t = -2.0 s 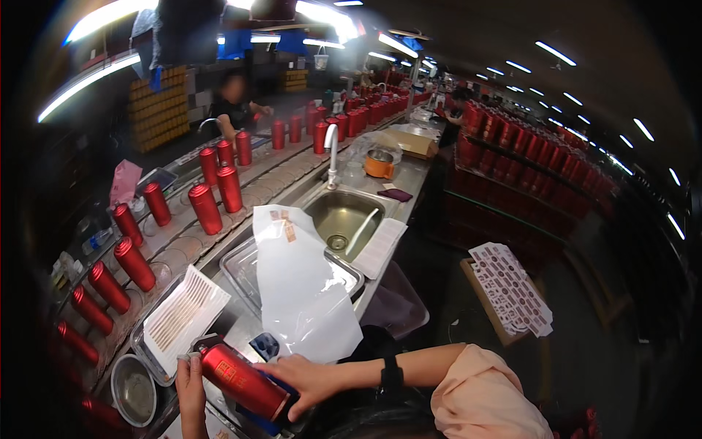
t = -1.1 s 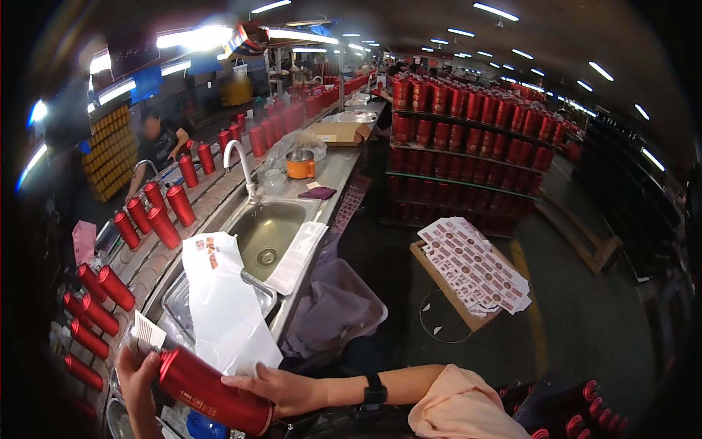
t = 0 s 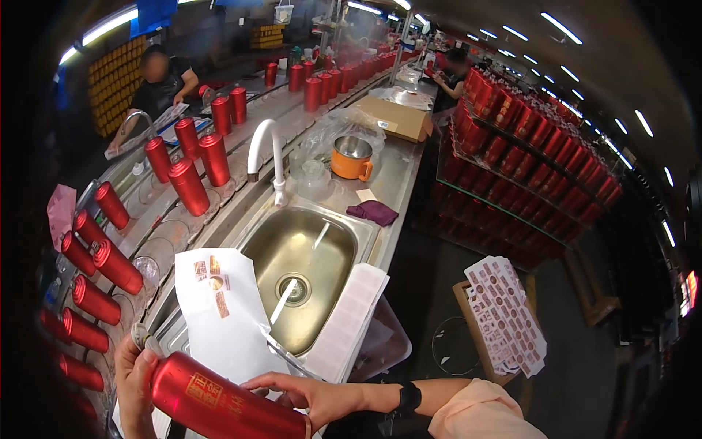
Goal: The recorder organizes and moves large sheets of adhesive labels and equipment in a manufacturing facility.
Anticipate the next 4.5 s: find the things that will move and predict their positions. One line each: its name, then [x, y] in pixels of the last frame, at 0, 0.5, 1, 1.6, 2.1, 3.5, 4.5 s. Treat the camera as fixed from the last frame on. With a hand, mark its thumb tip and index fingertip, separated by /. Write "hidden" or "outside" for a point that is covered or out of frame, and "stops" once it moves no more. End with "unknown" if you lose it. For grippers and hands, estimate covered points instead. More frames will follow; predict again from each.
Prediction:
red bottle with gold lettering: [225, 404] [306, 405] [604, 271] [614, 308] [617, 377] outside outside
left hand: [149, 347]/[152, 348] [328, 415]/[293, 396] [675, 216]/[676, 210] [662, 279]/[660, 268] [661, 351]/[659, 341] outside outside
right hand: outside/[244, 388] [427, 398]/[414, 361] [631, 355]/[627, 351] [606, 418]/[600, 417] unknown

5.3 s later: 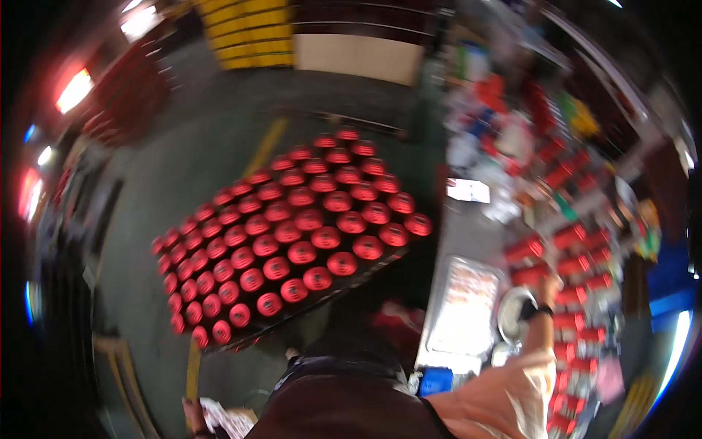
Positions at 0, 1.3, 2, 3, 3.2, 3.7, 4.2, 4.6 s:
red bottle with gold lettering: [531, 275] [211, 393] [194, 369] [183, 374] hidden hidden hidden hidden
left hand: [195, 394]/[191, 398] outside outside outside [185, 434]/[187, 435] [136, 389]/[139, 391] [123, 372]/[126, 375] [149, 380]/[153, 383]
right hand: [542, 275]/[546, 273] [211, 387]/[215, 386] [193, 367]/[191, 362] [182, 372]/[186, 372] [164, 368]/[168, 367] [132, 339]/[135, 337] [141, 260]/[142, 257] [109, 243]/[111, 244]

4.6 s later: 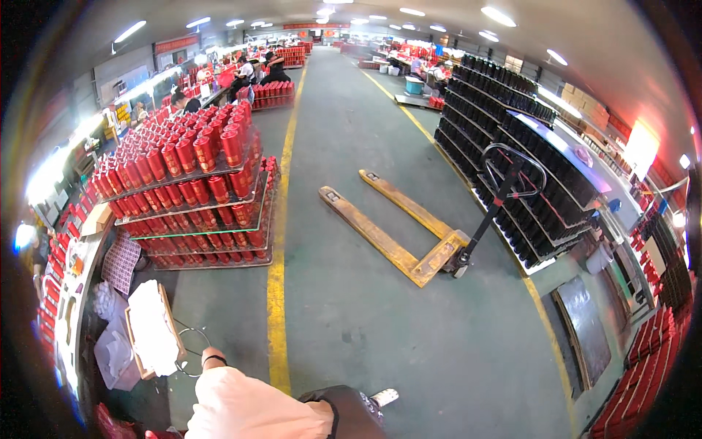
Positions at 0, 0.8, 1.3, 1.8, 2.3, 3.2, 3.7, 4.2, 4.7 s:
left hand: [223, 356]/[220, 354] [544, 337]/[544, 334] [543, 310]/[538, 310] [593, 317]/[591, 318] [605, 320]/[603, 320] [605, 317]/[602, 316] [586, 321]/[580, 320] [583, 317]/[577, 321] [581, 325]/[577, 327]
right hand: outside [553, 421]/[551, 423] [594, 395]/[592, 398] [586, 418]/[585, 419] [615, 391]/[614, 393] [619, 373]/[618, 376] [605, 377]/[606, 382] [600, 374]/[599, 381] [599, 378]/[600, 385]

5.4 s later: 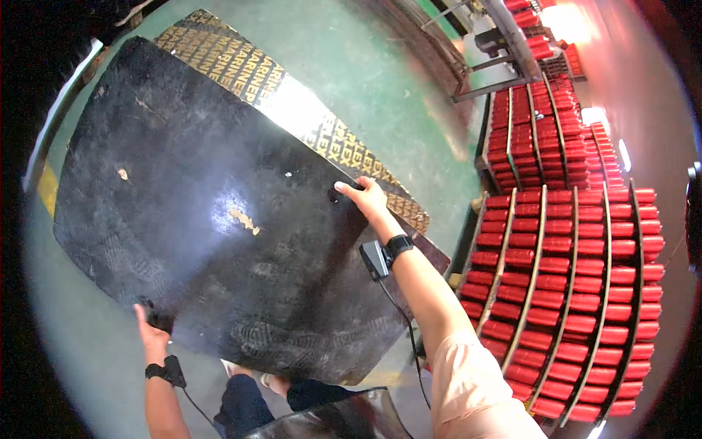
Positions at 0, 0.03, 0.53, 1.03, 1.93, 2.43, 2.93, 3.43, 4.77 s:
large black plywood board: [225, 219] [219, 214] [208, 136] [100, 184] hidden hidden hidden hidden hidden
left hand: [134, 306]/[149, 304] [130, 307]/[147, 304] [86, 336]/[112, 315] [118, 404]/[98, 347] unknown
right hand: [334, 186]/[353, 183] [340, 183]/[359, 182] [578, 258]/[579, 265] unknown

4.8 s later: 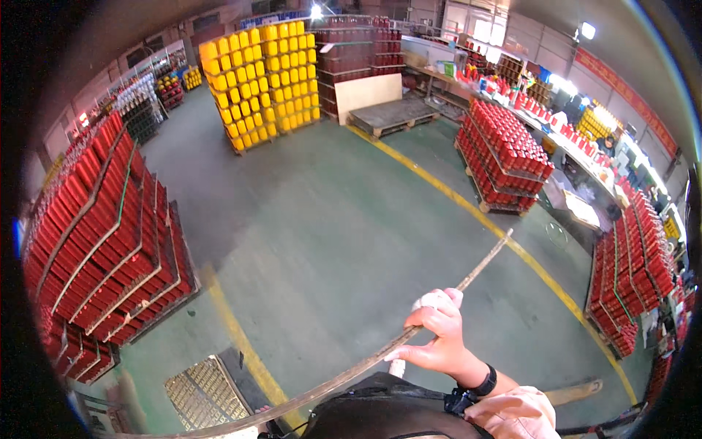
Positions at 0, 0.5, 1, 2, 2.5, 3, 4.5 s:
large black plywood board: [346, 381] [446, 205] [297, 211] [370, 109] [381, 89] [373, 87] [372, 103]
right hand: [389, 354]/[416, 327] [473, 196]/[486, 180] [443, 134]/[451, 122] [471, 76]/[476, 74] [462, 67]/[467, 67] [432, 57]/[438, 57] [416, 74]/[422, 74]

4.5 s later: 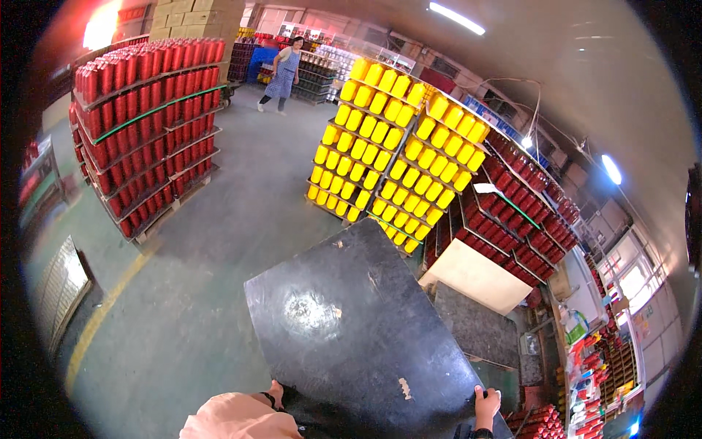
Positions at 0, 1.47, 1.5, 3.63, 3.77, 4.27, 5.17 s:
large black plywood board: [367, 346] [381, 353] [382, 354] [305, 299] [307, 298] [317, 308] [327, 312]
left hand: [270, 378]/[277, 385] [282, 377]/[291, 383] [281, 378]/[291, 383] [234, 333]/[235, 344] [233, 332]/[234, 343] [228, 329]/[227, 341] [241, 330]/[242, 340]
right hand: [477, 388]/[488, 393] [484, 399]/[493, 404] [486, 399]/[494, 404] [414, 357]/[430, 371] [416, 359]/[431, 373] [426, 373]/[443, 383] [428, 378]/[439, 393]

